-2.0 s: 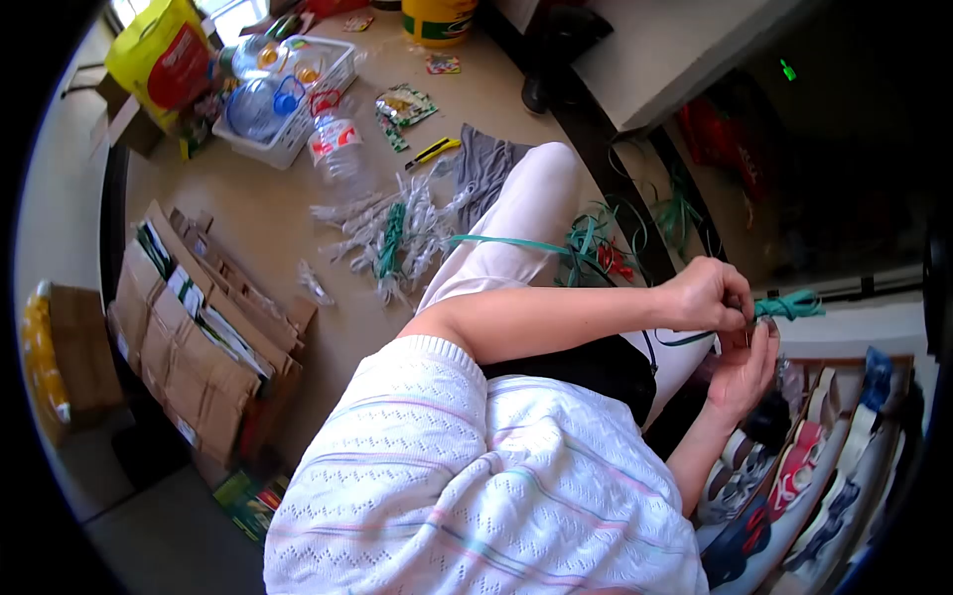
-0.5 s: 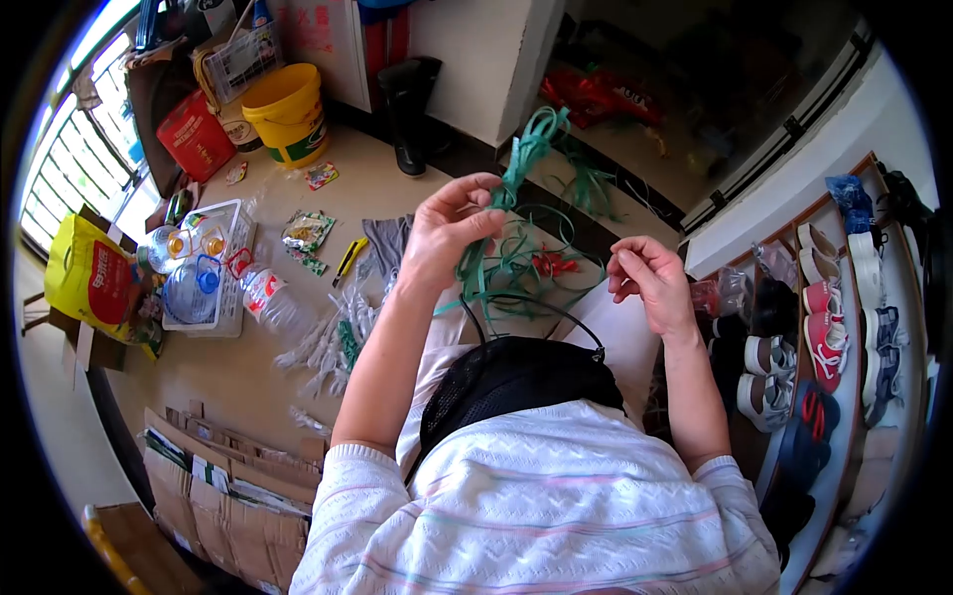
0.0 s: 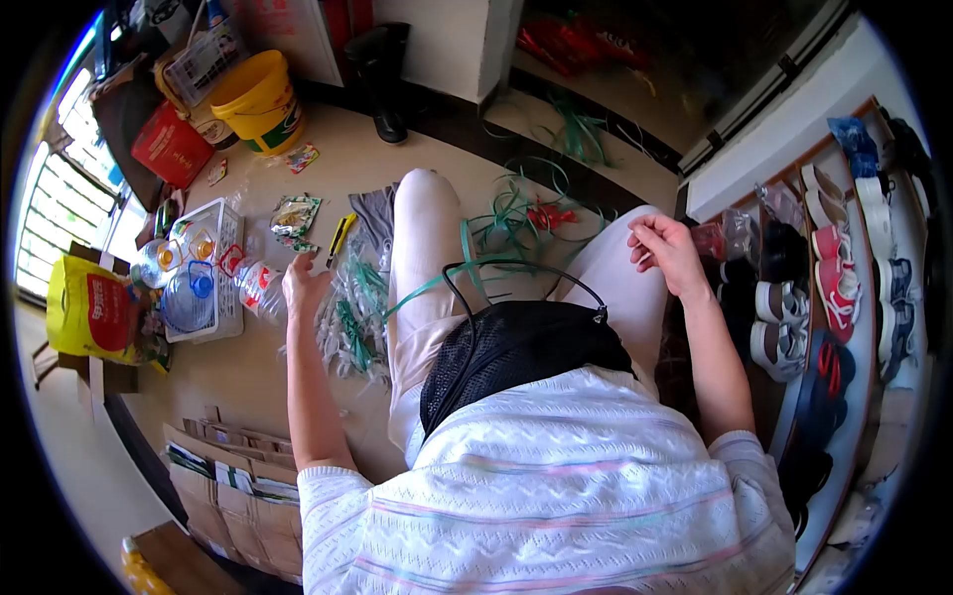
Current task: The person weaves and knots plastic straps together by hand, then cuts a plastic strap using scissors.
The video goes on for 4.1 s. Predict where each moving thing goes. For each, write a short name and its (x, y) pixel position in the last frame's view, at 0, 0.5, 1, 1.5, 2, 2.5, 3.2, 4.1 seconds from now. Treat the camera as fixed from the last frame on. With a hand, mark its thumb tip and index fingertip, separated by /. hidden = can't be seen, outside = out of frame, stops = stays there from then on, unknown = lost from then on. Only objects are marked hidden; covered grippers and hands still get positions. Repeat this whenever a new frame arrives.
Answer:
bundle of green plastic strap: (369, 286) (369, 286) (369, 286) (391, 279) (331, 174) (462, 76) (660, 139) (675, 139)
left hand: (323, 272)/(310, 253) (332, 245)/(328, 235) (388, 282)/(368, 297) (390, 274)/(367, 286) (336, 181)/(312, 171) (458, 53)/(432, 38) (623, 216)/(597, 126) (552, 125)/(595, 121)
right hand: (639, 227)/(631, 229) (653, 209)/(654, 208) (645, 203)/(649, 205) (664, 226)/(665, 228) (609, 162)/(612, 144) (445, 138)/(443, 139) (608, 129)/(592, 133) (616, 133)/(604, 133)

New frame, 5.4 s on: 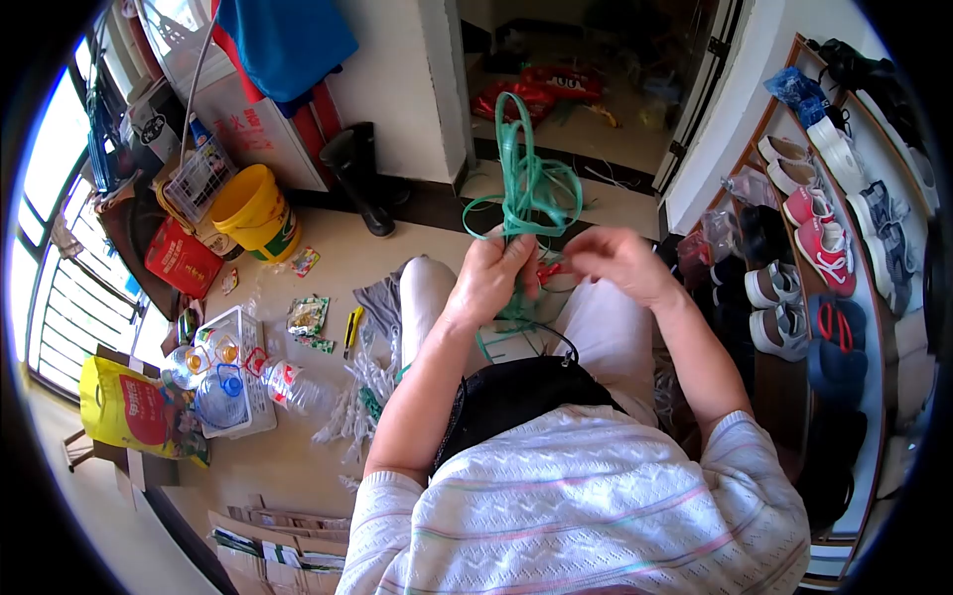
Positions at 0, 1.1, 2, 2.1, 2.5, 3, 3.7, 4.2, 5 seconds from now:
bundle of green plastic strap: (517, 223) (493, 213) (444, 186) (444, 198) (595, 318) (465, 187) (499, 195) (573, 243) (512, 221)
left hand: (531, 236)/(538, 255) (505, 231)/(508, 240) (459, 191)/(460, 205) (459, 197)/(458, 204) (567, 330)/(568, 314) (465, 209)/(463, 198) (503, 223)/(497, 198) (557, 281)/(564, 249) (493, 246)/(498, 221)
right hand: (573, 264)/(567, 255) (647, 320)/(655, 309) (622, 235)/(615, 236) (656, 217)/(647, 216) (574, 125)/(574, 140) (631, 208)/(618, 213) (579, 262)/(581, 275) (592, 206)/(599, 216) (597, 295)/(611, 286)

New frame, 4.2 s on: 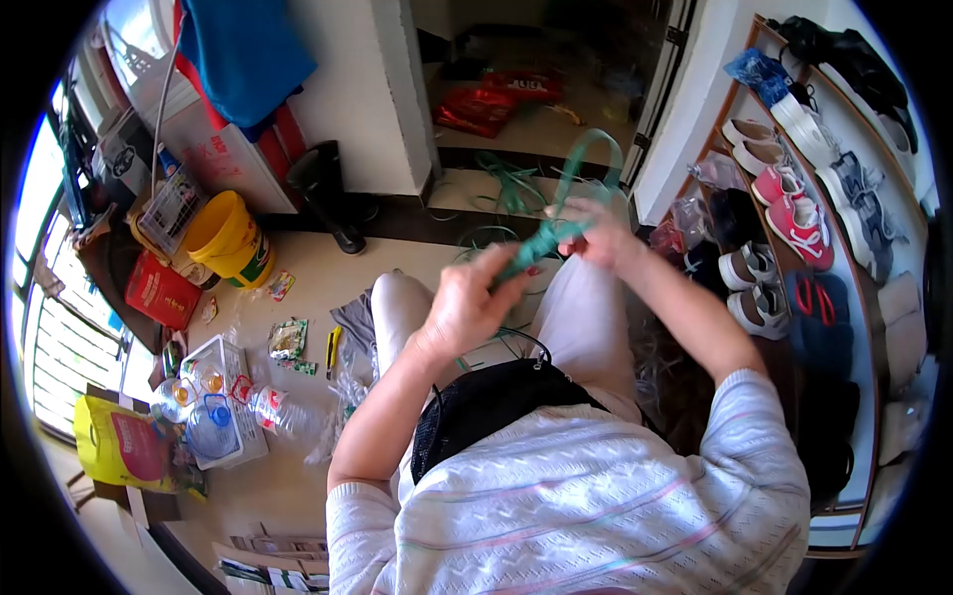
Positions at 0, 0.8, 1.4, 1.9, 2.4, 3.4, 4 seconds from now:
bundle of green plastic strap: (533, 247) (471, 231) (453, 209) (564, 314) (486, 233) (541, 294) (463, 231)
left hand: (518, 286)/(522, 254) (456, 256)/(460, 231) (447, 235)/(444, 207) (522, 316)/(552, 293) (465, 265)/(473, 235) (518, 315)/(519, 299) (456, 242)/(475, 235)
right hand: (551, 207)/(559, 217) (559, 297)/(573, 287) (524, 335)/(535, 335) (541, 195)/(557, 199) (513, 326)/(539, 318) (529, 232)/(536, 238) (520, 325)/(525, 330)

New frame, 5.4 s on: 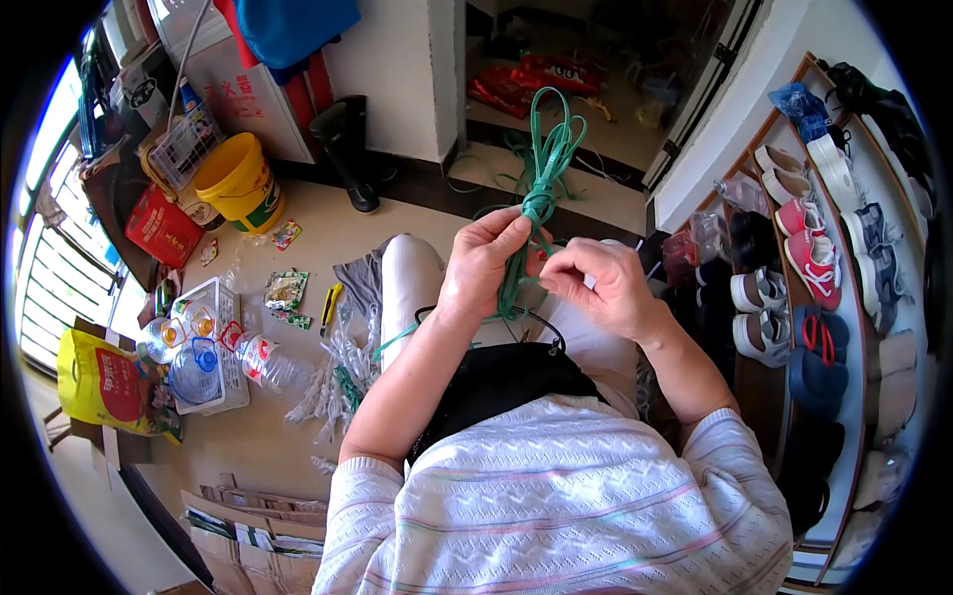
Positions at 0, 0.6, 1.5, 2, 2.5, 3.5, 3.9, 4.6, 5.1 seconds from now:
bundle of green plastic strap: (535, 207) (540, 212) (547, 216) (552, 221) (552, 221) (558, 250) (557, 273) (386, 210) (309, 326)
left hand: (522, 216)/(537, 216) (536, 228)/(539, 218) (541, 241)/(537, 220) (546, 247)/(543, 225) (546, 245)/(543, 228) (540, 272)/(542, 255) (538, 281)/(539, 271) (376, 239)/(369, 218) (373, 226)/(365, 208)
right hand: (546, 280)/(551, 271) (558, 247)/(550, 264) (559, 247)/(558, 265) (567, 246)/(559, 262) (559, 263)/(558, 268) (598, 213)/(602, 215) (555, 209)/(558, 211) (603, 235)/(596, 225) (605, 227)/(604, 228)

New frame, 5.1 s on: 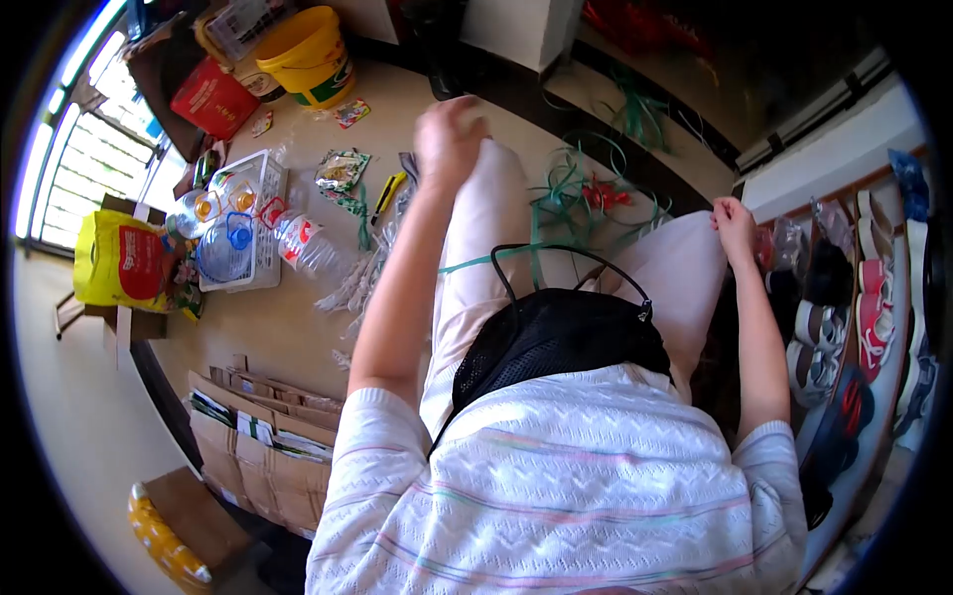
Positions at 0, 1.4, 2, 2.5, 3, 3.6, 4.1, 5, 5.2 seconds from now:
long loose green plastic strap: (566, 198) (573, 221) (579, 183) (618, 82) (647, 100) (656, 130) (666, 148) (630, 128) (624, 119)
left hand: (480, 121)/(474, 98) (567, 103)/(569, 96) (561, 102)/(561, 95) (606, 83)/(607, 86) (635, 79)/(637, 88) (660, 113)/(666, 124) (657, 132)/(654, 145) (629, 99)/(628, 103) (625, 80)/(626, 85)
right hand: (715, 202)/(714, 203) (562, 245)/(564, 237) (550, 185)/(554, 193) (635, 60)/(629, 65) (665, 90)/(661, 97) (681, 93)/(673, 102) (694, 93)/(687, 102) (645, 103)/(642, 112) (637, 103)/(630, 111)

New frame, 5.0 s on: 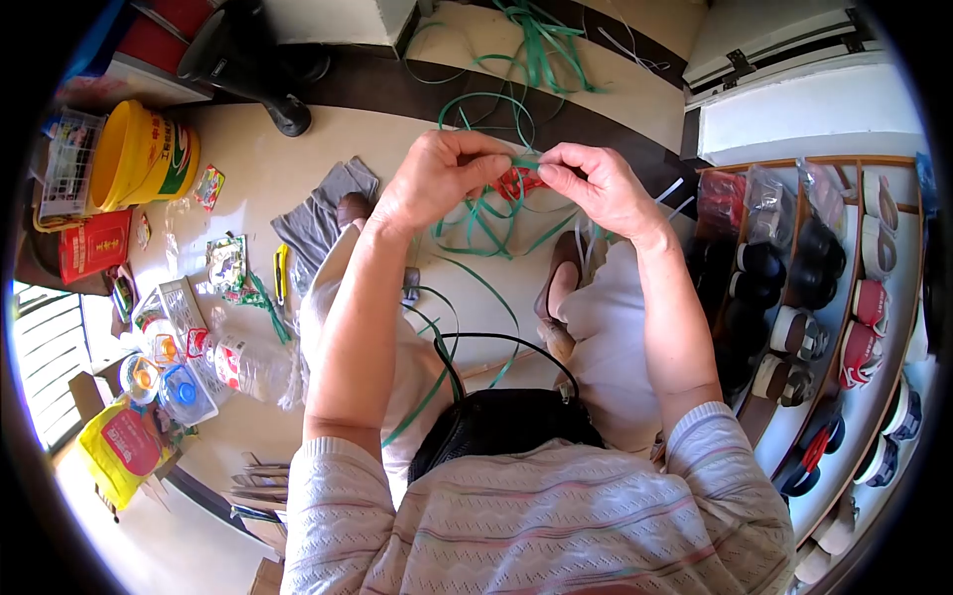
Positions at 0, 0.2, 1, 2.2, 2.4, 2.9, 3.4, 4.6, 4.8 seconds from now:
long loose green plastic strap: (526, 162) (510, 152) (502, 151) (467, 178) (440, 178) (480, 197) (576, 148) (520, 132) (510, 153)
left hand: (506, 165)/(508, 160) (490, 133)/(496, 134) (488, 115)/(499, 110) (405, 91)/(422, 100) (386, 78)/(407, 91) (454, 83)/(480, 99) (566, 164)/(564, 193) (513, 187)/(519, 178) (491, 176)/(498, 171)
right hand: (541, 168)/(537, 178) (524, 167)/(515, 180) (511, 158)/(506, 191) (523, 159)/(500, 171) (572, 128)/(555, 102) (479, 204)/(482, 232) (599, 105)/(579, 111) (511, 150)/(522, 173) (505, 187)/(511, 193)

